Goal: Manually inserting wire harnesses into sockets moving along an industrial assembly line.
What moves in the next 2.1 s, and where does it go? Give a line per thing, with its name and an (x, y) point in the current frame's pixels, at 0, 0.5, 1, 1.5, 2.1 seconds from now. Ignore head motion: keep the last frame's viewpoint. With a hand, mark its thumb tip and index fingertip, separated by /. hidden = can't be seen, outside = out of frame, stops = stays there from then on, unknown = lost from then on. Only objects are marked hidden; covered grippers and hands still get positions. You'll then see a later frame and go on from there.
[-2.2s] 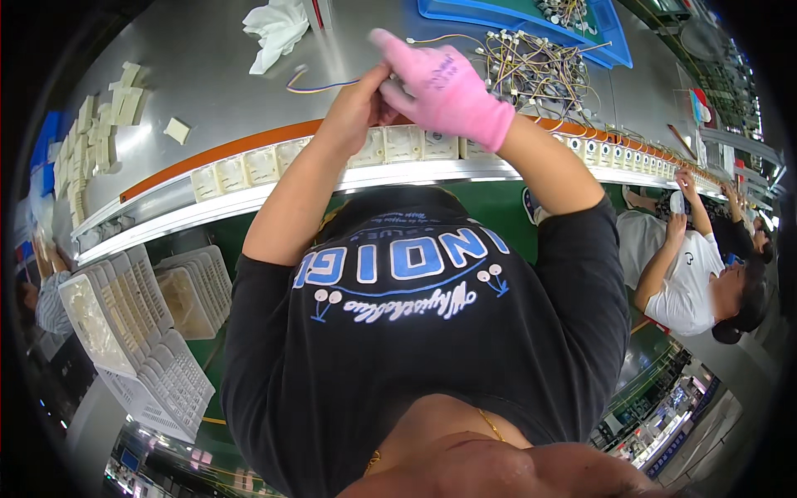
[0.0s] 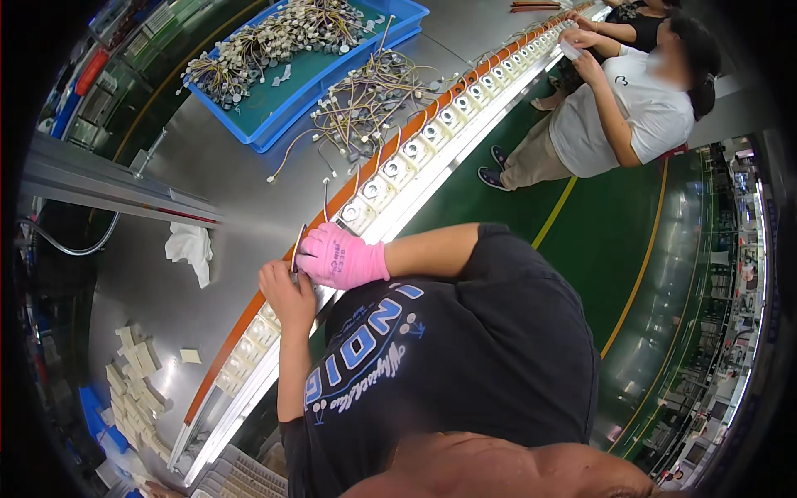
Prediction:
wire harness with white connector: (296, 253) hidden hidden hidden (312, 246)
left hand: (300, 272)/(290, 266) (299, 271)/(290, 262) (299, 263)/(290, 264) (300, 265)/(290, 260) (308, 257)/(303, 254)
right hand: (312, 277)/(309, 265) (304, 266)/(288, 265) (321, 258)/(305, 252) (314, 267)/(307, 260) (324, 243)/(319, 236)

